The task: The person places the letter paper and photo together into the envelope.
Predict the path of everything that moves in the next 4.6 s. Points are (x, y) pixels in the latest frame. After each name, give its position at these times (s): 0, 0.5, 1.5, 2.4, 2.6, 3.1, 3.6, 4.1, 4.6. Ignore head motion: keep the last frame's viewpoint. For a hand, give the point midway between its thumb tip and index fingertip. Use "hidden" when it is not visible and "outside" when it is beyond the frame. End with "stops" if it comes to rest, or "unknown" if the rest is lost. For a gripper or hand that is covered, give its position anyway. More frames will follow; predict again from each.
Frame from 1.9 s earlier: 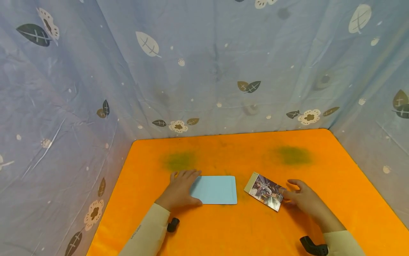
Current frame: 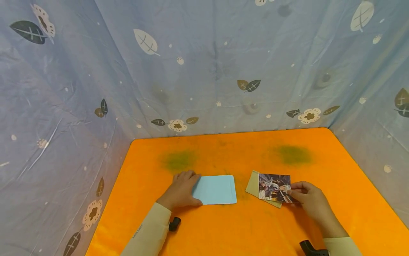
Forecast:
glossy colour photo: (276, 188) (263, 188) (246, 189) (242, 190) (241, 190) (239, 191) (238, 190) stops
right hand: (291, 189) (279, 188) (262, 189) (256, 189) (255, 190) (250, 191) (247, 191) (245, 191) (242, 191)

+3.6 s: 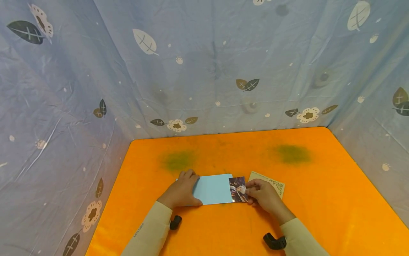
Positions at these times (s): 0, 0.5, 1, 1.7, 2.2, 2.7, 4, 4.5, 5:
folded tan letter paper: (271, 184) (271, 184) (271, 184) (271, 184) (271, 184) (271, 184) (263, 188) stops
right hand: (247, 190) (245, 190) (241, 190) (237, 191) (233, 190) (230, 190) (258, 181) (279, 176) (288, 175)

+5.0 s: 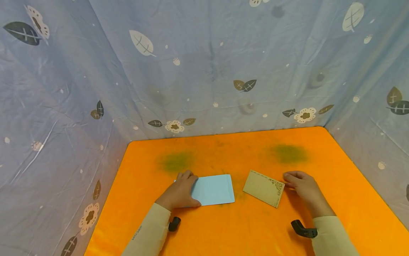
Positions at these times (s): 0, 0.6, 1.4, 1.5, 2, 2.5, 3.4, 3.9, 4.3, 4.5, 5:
folded tan letter paper: (264, 188) (263, 188) (262, 191) (262, 191) (264, 191) (266, 187) (265, 181) (261, 182) (255, 183) (252, 186) (248, 188)
right hand: (286, 175) (283, 177) (276, 187) (276, 189) (278, 190) (281, 184) (279, 182) (277, 180) (271, 181) (266, 184) (262, 186)

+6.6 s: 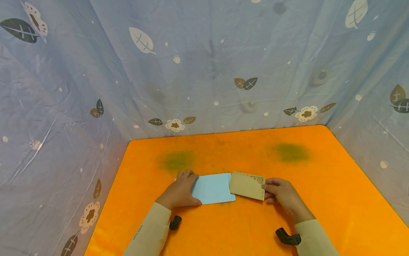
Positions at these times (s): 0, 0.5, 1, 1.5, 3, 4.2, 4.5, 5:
folded tan letter paper: (247, 186) (247, 187) (245, 190) (242, 189) (236, 189) (233, 189) stops
right hand: (264, 186) (263, 186) (261, 187) (257, 184) (245, 186) (240, 186) stops

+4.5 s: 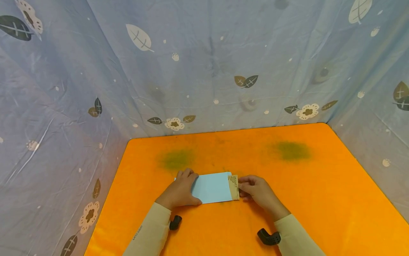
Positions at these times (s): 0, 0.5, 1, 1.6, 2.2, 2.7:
right hand: (240, 184) (238, 185) (236, 185) (232, 184) stops

